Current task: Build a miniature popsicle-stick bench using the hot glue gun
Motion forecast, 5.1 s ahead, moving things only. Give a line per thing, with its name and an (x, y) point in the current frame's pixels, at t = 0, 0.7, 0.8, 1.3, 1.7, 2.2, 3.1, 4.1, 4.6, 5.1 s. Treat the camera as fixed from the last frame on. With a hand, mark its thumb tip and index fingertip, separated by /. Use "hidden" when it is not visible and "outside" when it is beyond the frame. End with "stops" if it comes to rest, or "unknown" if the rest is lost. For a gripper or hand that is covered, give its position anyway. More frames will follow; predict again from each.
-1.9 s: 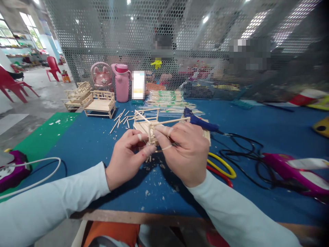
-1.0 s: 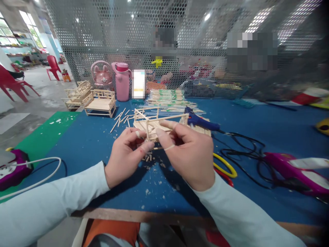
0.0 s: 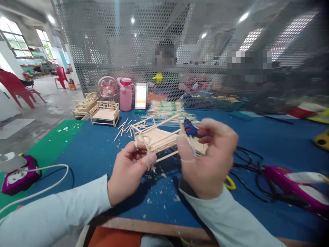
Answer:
unfinished miniature stick bench: (157, 139) (153, 132) (153, 133) (154, 131) (151, 128) (151, 130) (151, 129) (154, 129) stops
left hand: (160, 157)/(149, 151) (131, 140)/(130, 133) (135, 140)/(138, 135) (142, 146)/(143, 146) (143, 146)/(145, 145) stops
right hand: (178, 137)/(194, 124) (155, 122)/(157, 124) (154, 125)/(155, 127) (162, 117)/(155, 109) (152, 143)/(146, 139) (149, 142)/(146, 141) (153, 143)/(147, 140) (154, 143)/(152, 148) (153, 143)/(149, 145) (151, 143)/(147, 144)

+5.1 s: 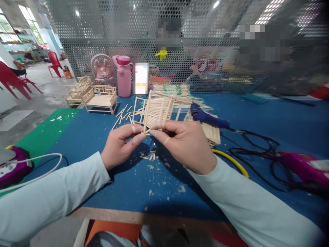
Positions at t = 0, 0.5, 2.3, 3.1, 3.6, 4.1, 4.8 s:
blue hot glue gun: (207, 118) (207, 118) (232, 98) (205, 123) (202, 125) (200, 124) (209, 123)
left hand: (145, 135)/(148, 134) (145, 135)/(148, 134) (141, 133)/(144, 129) stops
right hand: (153, 130)/(148, 131) (153, 130)/(149, 131) (224, 102)/(221, 111) (199, 134)/(183, 126) (194, 135)/(179, 124) (194, 136)/(180, 127) (198, 136)/(184, 124)

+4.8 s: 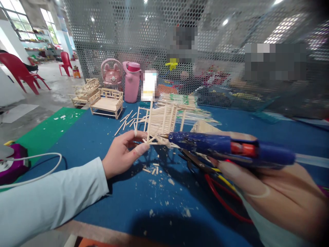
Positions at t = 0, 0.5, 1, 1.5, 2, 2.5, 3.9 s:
unfinished miniature stick bench: (162, 121) (161, 122) (160, 124) (161, 121) (155, 116) (155, 117) (154, 126)
blue hot glue gun: (229, 148) (210, 146) (270, 115) (221, 139) stops
left hand: (149, 145)/(148, 139) (149, 144)/(148, 140) (148, 142)/(147, 138) (146, 138)/(143, 134) (147, 132)/(143, 132) (149, 135)/(144, 134) (146, 157)/(146, 154)
right hand: (211, 157)/(194, 140) (199, 154)/(184, 142) (249, 125)/(235, 124) (223, 134)/(222, 128) (152, 169)/(152, 172) (145, 165)/(142, 163) (164, 174)/(164, 183)

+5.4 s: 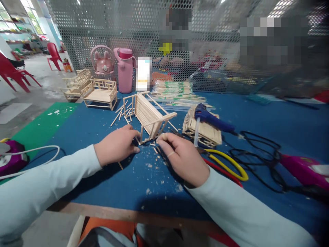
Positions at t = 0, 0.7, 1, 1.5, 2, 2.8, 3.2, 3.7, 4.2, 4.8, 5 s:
unfinished miniature stick bench: (149, 115) (148, 116) (143, 112) (151, 118) (153, 119) (153, 118) (154, 118) (154, 118) (154, 119) (153, 118) (155, 116)
short wooden stick piece: (157, 142) (165, 130) (164, 128) (166, 138) (161, 141) (159, 140) (157, 140) (155, 142) (154, 144) hidden hidden
left hand: (136, 149)/(138, 140) (140, 142)/(141, 143) (142, 140)/(140, 144) (146, 147)/(145, 150) (148, 147)/(147, 150) (148, 148)/(148, 151) (146, 146)/(146, 148) (147, 146)/(147, 149) (147, 147)/(147, 149) (145, 141)/(145, 144) (140, 133)/(142, 136)
right hand: (158, 140)/(156, 145) (168, 129)/(164, 132) (168, 125)/(163, 130) (172, 137)/(167, 140) (165, 141)/(161, 146) (167, 145)/(153, 139) (167, 141)/(159, 144) (162, 141)/(178, 152) (160, 140)/(159, 149) (185, 130)/(176, 118) (198, 103)/(206, 70)

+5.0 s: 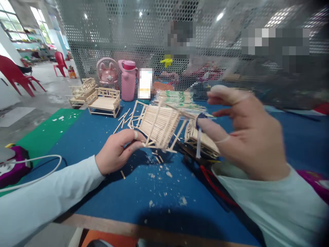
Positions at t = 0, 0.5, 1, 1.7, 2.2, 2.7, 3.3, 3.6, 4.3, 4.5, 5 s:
unfinished miniature stick bench: (158, 126) (152, 131) (152, 129) (151, 127) (151, 127) (151, 127) (151, 128) (150, 127) (150, 125) stops
left hand: (143, 143)/(145, 146) (132, 130)/(136, 119) (135, 140)/(131, 121) (144, 144)/(144, 144) (143, 143)/(145, 142) (143, 143)/(146, 142) (140, 142)/(140, 141) (140, 138)/(139, 133) (143, 134)/(143, 133) stops
right hand: (200, 117)/(207, 86) (173, 129)/(168, 134) (171, 131)/(169, 140) (153, 142)/(151, 135) (149, 138)/(143, 135) (148, 138)/(142, 136) (169, 140)/(166, 139) (163, 142)/(160, 138) (150, 135)/(145, 133) (147, 136)/(141, 136) (145, 136)/(139, 133)

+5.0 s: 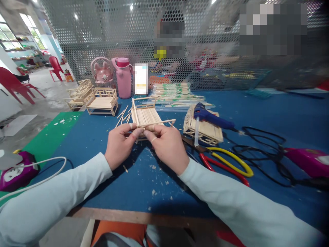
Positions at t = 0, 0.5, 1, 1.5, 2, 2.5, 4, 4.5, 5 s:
short wooden stick piece: hidden hidden hidden hidden hidden hidden (151, 145) (147, 140) (149, 136)
left hand: (141, 129)/(143, 128) (141, 131)/(143, 128) (138, 131)/(138, 125) (142, 135)/(143, 132) (141, 133)/(142, 130) (124, 121)/(124, 116) (151, 150)/(154, 141) (144, 140)/(146, 142) (143, 138)/(139, 146)
right hand: (144, 131)/(138, 129) (145, 132)/(139, 127) (157, 132)/(151, 131) (164, 131)/(154, 125) (153, 164)/(165, 170) (206, 120)/(209, 149) (151, 143)/(152, 137) (151, 152)/(150, 153) (157, 135)/(153, 139)

